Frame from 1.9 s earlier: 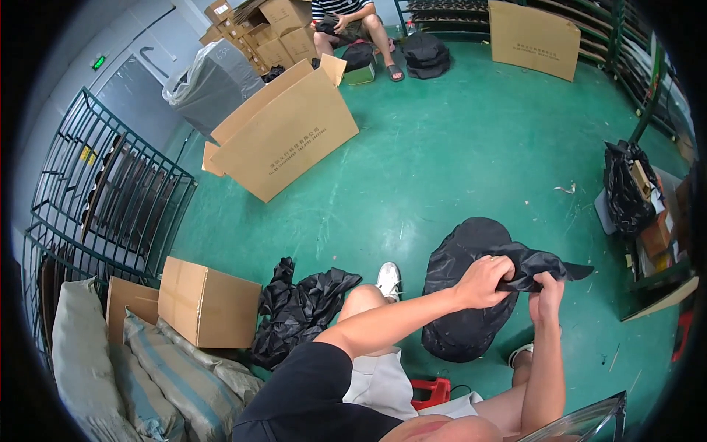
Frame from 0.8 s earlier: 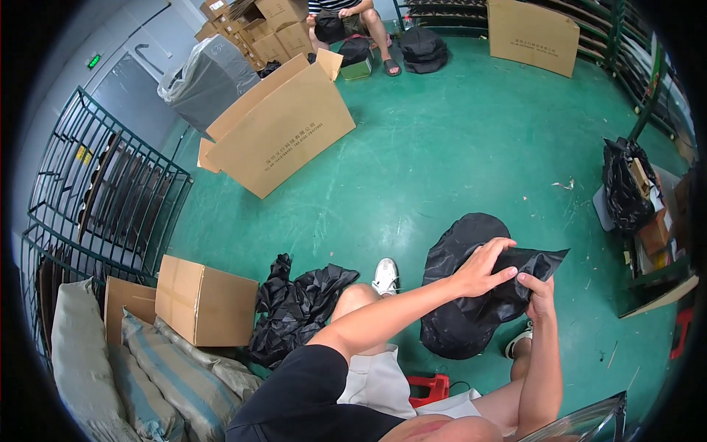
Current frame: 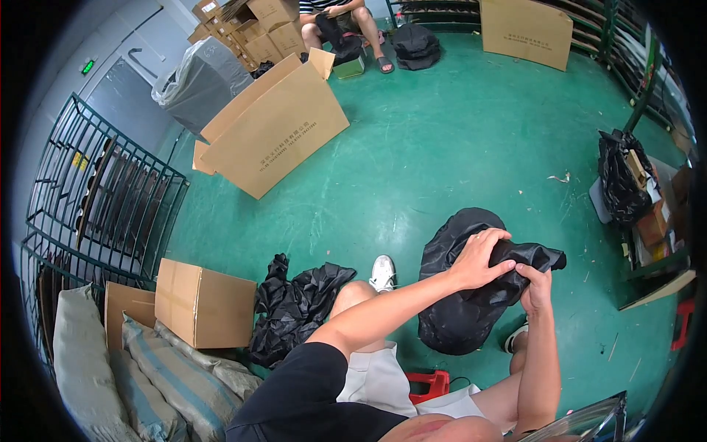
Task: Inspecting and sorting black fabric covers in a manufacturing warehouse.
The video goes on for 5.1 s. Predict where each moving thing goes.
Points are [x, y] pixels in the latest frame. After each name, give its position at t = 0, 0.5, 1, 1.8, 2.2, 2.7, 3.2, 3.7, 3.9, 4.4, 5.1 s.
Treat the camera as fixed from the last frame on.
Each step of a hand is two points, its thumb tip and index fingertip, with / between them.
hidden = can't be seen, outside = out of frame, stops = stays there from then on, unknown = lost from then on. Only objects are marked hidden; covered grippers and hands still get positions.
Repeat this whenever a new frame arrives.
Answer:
black fabric cover: [517, 269] [511, 272] [518, 266] [498, 276] [502, 261] [480, 247] [464, 230] [468, 238] [471, 240] [508, 263] [497, 270]
left hand: [511, 264]/[507, 235] [508, 260]/[506, 235] [510, 268]/[502, 255] [495, 237]/[500, 233] [488, 223]/[497, 228] [466, 229]/[474, 240] [467, 230]/[472, 221] [479, 238]/[487, 213] [480, 259]/[491, 237] [443, 313]/[443, 310] [495, 260]/[500, 221]
right hand: [519, 267]/[524, 250] [518, 262]/[522, 250] [520, 256]/[523, 252] [528, 255]/[514, 246] [516, 271]/[518, 250] [459, 312]/[448, 284] [519, 253]/[530, 234] [517, 247]/[513, 237] [533, 245]/[524, 238] [562, 247]/[558, 234] [524, 254]/[515, 245]

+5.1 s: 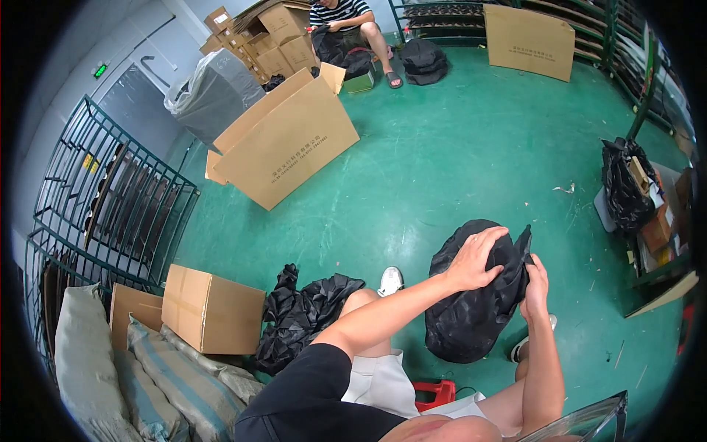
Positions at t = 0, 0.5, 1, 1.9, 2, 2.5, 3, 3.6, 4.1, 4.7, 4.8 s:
black fabric cover: [503, 278] [503, 282] [503, 285] [504, 289] [504, 289] [500, 291] [500, 294] [498, 298] [493, 296] [496, 289] [498, 289]
left hand: [501, 268]/[505, 230] [501, 269]/[508, 244] [501, 268]/[509, 234] [506, 271]/[512, 252] [502, 274]/[513, 251] [502, 263]/[512, 239] [506, 269]/[510, 244] [507, 271]/[510, 257] [499, 265]/[494, 269] [496, 253]/[488, 268] [496, 251]/[487, 267]
right hand: [529, 263]/[521, 254] [526, 268]/[518, 253] [526, 265]/[514, 255] [526, 270]/[514, 259] [526, 271]/[513, 260] [519, 272]/[509, 265] [523, 269]/[513, 266] [517, 272]/[509, 273] [519, 282]/[523, 277] [527, 267]/[523, 264] [530, 265]/[526, 263]

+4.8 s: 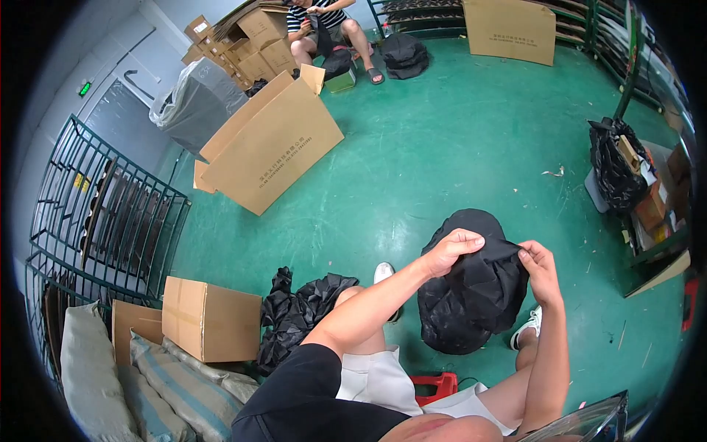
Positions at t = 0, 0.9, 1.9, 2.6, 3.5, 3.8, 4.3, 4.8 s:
black fabric cover: [488, 278] [485, 278] [491, 263] [499, 276] [510, 269] [515, 263] [504, 264] [516, 272]
left hand: [483, 239]/[475, 257] [469, 237]/[485, 230] [470, 219]/[482, 231] [485, 241]/[488, 249] [470, 269]/[485, 255] [481, 252]/[481, 248] [469, 236]/[485, 227] [477, 223]/[482, 223]
right hand: [520, 252]/[516, 250] [513, 254]/[507, 245] [544, 235]/[537, 231] [531, 250]/[526, 248] [564, 245]/[555, 241] [565, 241]/[559, 237] [552, 241]/[550, 243] [552, 257]/[540, 260]

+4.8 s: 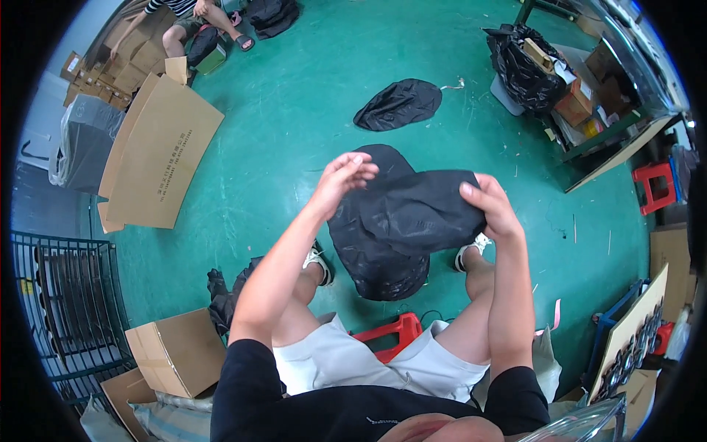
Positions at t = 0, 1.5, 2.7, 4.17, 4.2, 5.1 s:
black fabric cover: [422, 210] [418, 222] [469, 290] [393, 221] [386, 222] [370, 219]
black fabric cover: [399, 105] [339, 72] [510, 219] [509, 274] stops
left hand: [363, 165]/[371, 162] [320, 34]/[323, 25] [318, 304]/[320, 254] [357, 223]/[368, 204] [354, 211]/[365, 192] [293, 201]/[314, 168]
right hand: [462, 183]/[449, 187] [375, 236]/[380, 225] [541, 250]/[519, 234] [415, 189]/[402, 169] [427, 179]/[414, 162] [445, 184]/[418, 176]

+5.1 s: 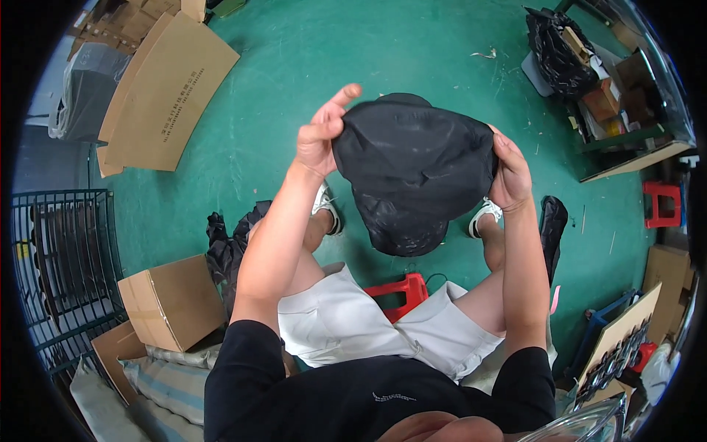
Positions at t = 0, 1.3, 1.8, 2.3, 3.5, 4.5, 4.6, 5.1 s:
black fabric cover: [418, 157] [430, 143] [432, 130] [410, 171] [423, 144] [398, 154] [387, 138] [449, 148]
left hand: [337, 125]/[362, 95] [364, 107]/[353, 103] [359, 107]/[354, 106] [355, 109]/[372, 125] [355, 115]/[372, 116] [325, 103]/[341, 86] [302, 97]/[325, 91] [379, 121]/[400, 126]
right hand: [497, 136]/[469, 123] [485, 136]/[494, 140] [503, 140]/[512, 131] [482, 150]/[468, 159] [512, 139]/[488, 112] [448, 162]/[426, 148] [462, 130]/[437, 116] [514, 107]/[505, 92]

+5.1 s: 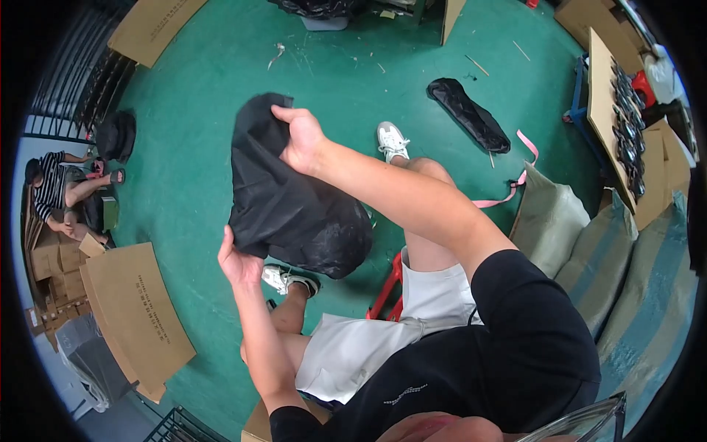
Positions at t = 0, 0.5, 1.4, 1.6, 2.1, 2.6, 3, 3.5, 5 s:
black fabric cover: [271, 188] [258, 191] [242, 182] [244, 185] [265, 194] [235, 185] [240, 200] [242, 200] [280, 194]
left hand: [221, 225]/[239, 207] [205, 221]/[198, 207] [210, 223]/[182, 208] [210, 225]/[183, 204] [222, 216]/[206, 198] [198, 221]/[185, 208] [199, 223]/[194, 210] [193, 224]/[188, 211] [274, 230]/[273, 224]
right hand: [269, 108]/[251, 111] [274, 113]/[252, 129] [292, 87]/[250, 120] [283, 108]/[261, 126] [272, 142]/[264, 150] [268, 126]/[256, 126] [262, 134]/[251, 146] [262, 141]/[254, 151] [317, 191]/[319, 194]

